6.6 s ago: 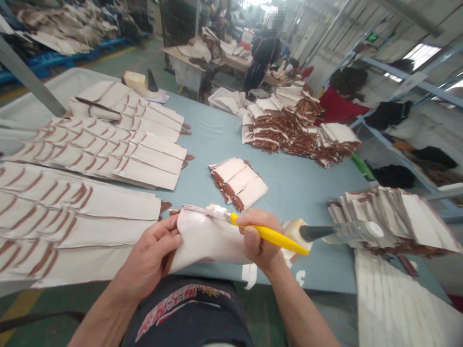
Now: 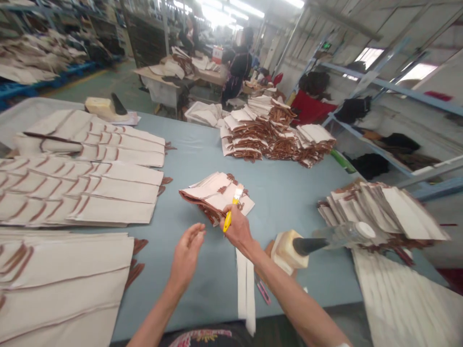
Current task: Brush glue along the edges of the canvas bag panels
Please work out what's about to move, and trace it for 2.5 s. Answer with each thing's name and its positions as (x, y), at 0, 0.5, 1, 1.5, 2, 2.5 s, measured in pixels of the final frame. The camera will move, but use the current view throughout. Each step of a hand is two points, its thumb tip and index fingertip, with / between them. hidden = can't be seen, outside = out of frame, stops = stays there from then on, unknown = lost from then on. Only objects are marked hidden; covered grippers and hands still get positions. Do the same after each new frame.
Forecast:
yellow-handled glue brush: (231, 211) (223, 244) (215, 238) (216, 267) (216, 271) (193, 278)
cream canvas bag with brown trim: (211, 196) (192, 238) (177, 275) (172, 279) (152, 289) (148, 306)
left hand: (203, 230)/(202, 227) (182, 247)/(182, 242) (156, 278)/(161, 248) (158, 275)/(158, 258) (149, 324)/(155, 336) (146, 300)/(147, 312)
right hand: (225, 220)/(223, 213) (204, 251)/(209, 247) (196, 246)/(197, 249) (198, 272)/(194, 275) (202, 272)/(197, 274) (171, 298)/(171, 293)

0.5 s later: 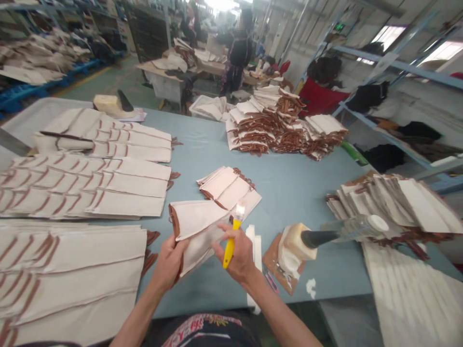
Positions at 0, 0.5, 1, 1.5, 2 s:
yellow-handled glue brush: (233, 235) (225, 230) (228, 257) (228, 260) (207, 267)
cream canvas bag with brown trim: (203, 229) (190, 264) (186, 267) (168, 275) (166, 290)
left hand: (193, 238)/(193, 234) (170, 266)/(173, 239) (173, 263)/(173, 248) (168, 306)/(174, 317) (164, 285)/(165, 296)
right hand: (214, 242)/(219, 238) (207, 237)/(208, 240) (211, 260)/(207, 263) (214, 261)/(209, 263) (187, 283)/(186, 279)

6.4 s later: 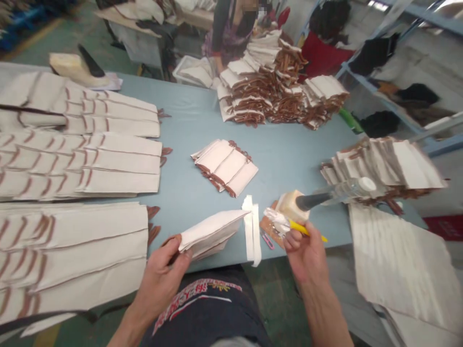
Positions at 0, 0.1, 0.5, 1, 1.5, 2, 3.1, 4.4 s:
yellow-handled glue brush: (294, 226) (287, 228) (233, 249) (233, 258) (239, 236) (238, 236) (229, 231) (251, 234)
cream canvas bag with brown trim: (206, 234) (202, 234) (178, 234) (174, 243) (176, 238) (178, 237) (200, 255) (191, 280)
left hand: (187, 246)/(192, 258) (186, 248)/(191, 260) (171, 259)/(183, 273) (165, 264)/(181, 274) (171, 263)/(187, 270) (172, 260)/(188, 267) (183, 244)/(194, 246) (182, 287)/(180, 259)

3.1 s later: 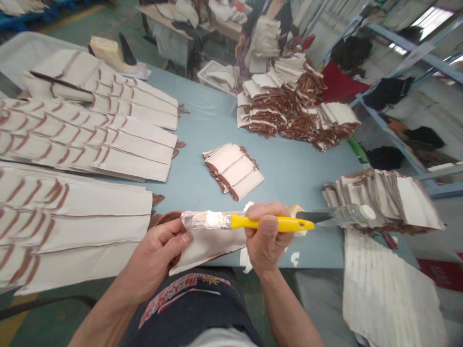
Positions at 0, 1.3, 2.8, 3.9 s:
yellow-handled glue brush: (246, 222) (268, 227) hidden (277, 273)
cream canvas bag with brown trim: (206, 244) (207, 259) (204, 234) (216, 263)
left hand: (194, 230)/(200, 235) (199, 263)/(194, 241) (191, 249)/(192, 266) (211, 249)/(200, 247)
right hand: (258, 213)/(245, 222) (249, 243)/(238, 225) unknown

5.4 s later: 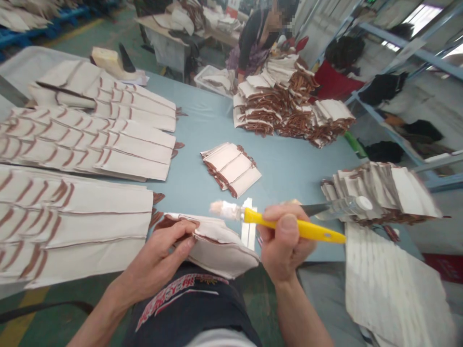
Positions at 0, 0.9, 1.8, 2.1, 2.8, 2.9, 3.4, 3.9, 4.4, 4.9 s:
yellow-handled glue brush: (269, 221) (242, 230) (231, 240) (244, 244) (236, 239) (227, 228) (223, 197) (221, 229) (226, 194) (243, 184)
cream canvas bag with brown trim: (211, 246) (194, 234) (204, 255) (206, 250) (201, 245) (202, 245) (199, 248) (196, 247) (196, 240) (208, 221)
left hand: (192, 236)/(198, 248) (184, 236)/(194, 235) (196, 242)/(198, 221) (195, 232)/(198, 216) (196, 228)/(198, 213) (199, 229)/(197, 215) (192, 228)/(197, 213) (190, 223)/(189, 212) (191, 222)/(190, 210) (182, 234)/(191, 234)
right hand: (276, 210)/(257, 216) (253, 223)/(235, 235) (223, 243)/(211, 243) (234, 257)/(223, 246) (232, 231)/(220, 239) (226, 227)/(214, 232) (228, 209)/(217, 199) (218, 238)/(206, 233) (223, 200)/(214, 193) (244, 182)/(237, 181)

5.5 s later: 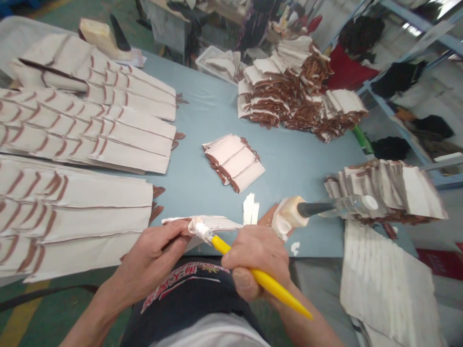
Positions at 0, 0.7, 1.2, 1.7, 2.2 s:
yellow-handled glue brush: (239, 260) (236, 201) (237, 197) (230, 195) (222, 199)
cream canvas bag with brown trim: (199, 234) (194, 214) (194, 214) (196, 218) (188, 212)
left hand: (192, 232)/(206, 234) (190, 222)/(203, 227) (184, 220)/(192, 227) (188, 209)/(197, 205) (190, 211)/(185, 204)
right hand: (238, 275)/(223, 274) (254, 176)/(245, 196) (238, 171)/(239, 193) (240, 188)/(225, 200) (229, 204)/(216, 207)

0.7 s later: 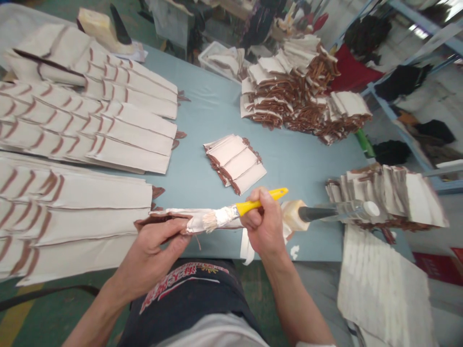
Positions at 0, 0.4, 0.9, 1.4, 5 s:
yellow-handled glue brush: (240, 209) (241, 206) (235, 206) (228, 212) hidden
cream canvas bag with brown trim: (195, 222) (195, 221) (197, 225) (190, 222) (163, 95)
left hand: (191, 230)/(204, 235) (185, 228)/(194, 235) (189, 217)/(199, 211) (192, 223)/(187, 213) (147, 92)/(141, 90)
right hand: (260, 185)/(249, 203) (243, 180)/(243, 201) (246, 200)/(229, 210) (235, 220)/(221, 220) unknown

